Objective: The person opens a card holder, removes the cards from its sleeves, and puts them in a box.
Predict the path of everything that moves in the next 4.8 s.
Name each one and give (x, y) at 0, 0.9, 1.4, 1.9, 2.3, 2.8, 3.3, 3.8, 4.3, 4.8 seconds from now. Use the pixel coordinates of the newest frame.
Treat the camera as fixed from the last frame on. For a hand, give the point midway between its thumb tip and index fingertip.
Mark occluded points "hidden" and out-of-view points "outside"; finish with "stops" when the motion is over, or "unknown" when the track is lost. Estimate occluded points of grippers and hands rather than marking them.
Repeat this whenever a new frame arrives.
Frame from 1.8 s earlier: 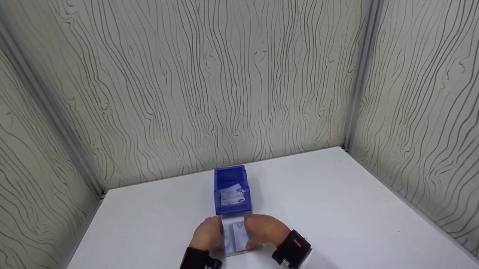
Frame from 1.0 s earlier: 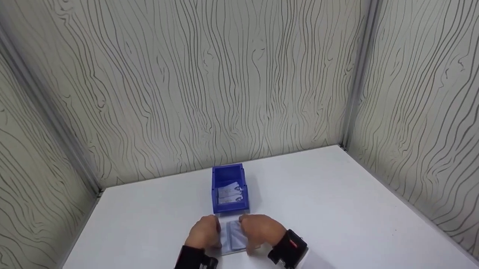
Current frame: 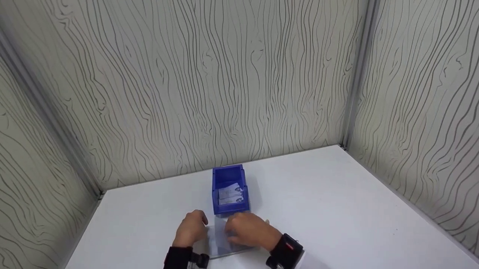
left hand: (211, 233) (233, 242) stops
right hand: (234, 243) (253, 245) (256, 246) (249, 246) (249, 246) (253, 247) (256, 246) (254, 244) (252, 246) (248, 247)

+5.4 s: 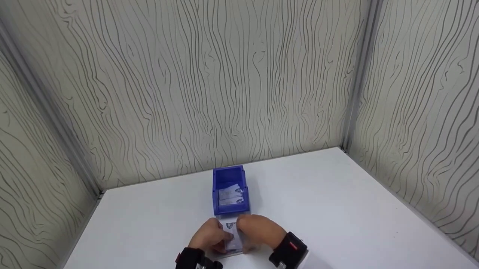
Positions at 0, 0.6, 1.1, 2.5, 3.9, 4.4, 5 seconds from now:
white printed card: (232, 235) (225, 233) (213, 223) hidden (229, 187) stops
left hand: (234, 242) (227, 239) (216, 227) (233, 182) (238, 215) (232, 249) (232, 250)

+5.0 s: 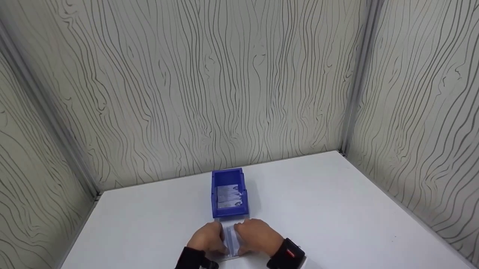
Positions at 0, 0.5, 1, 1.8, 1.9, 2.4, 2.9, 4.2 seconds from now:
left hand: (231, 254) (227, 250) (217, 237) (221, 237) (223, 239) (233, 247) (233, 244) (227, 242)
right hand: (246, 249) (246, 246) (234, 243) (234, 258) (238, 254) (252, 248) (247, 248) (253, 247)

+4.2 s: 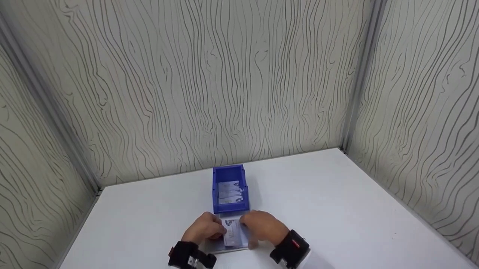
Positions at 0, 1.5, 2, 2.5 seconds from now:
white printed card: (232, 232) (214, 230) (207, 218) (226, 183)
left hand: (227, 237) (216, 232) (210, 217) (228, 188)

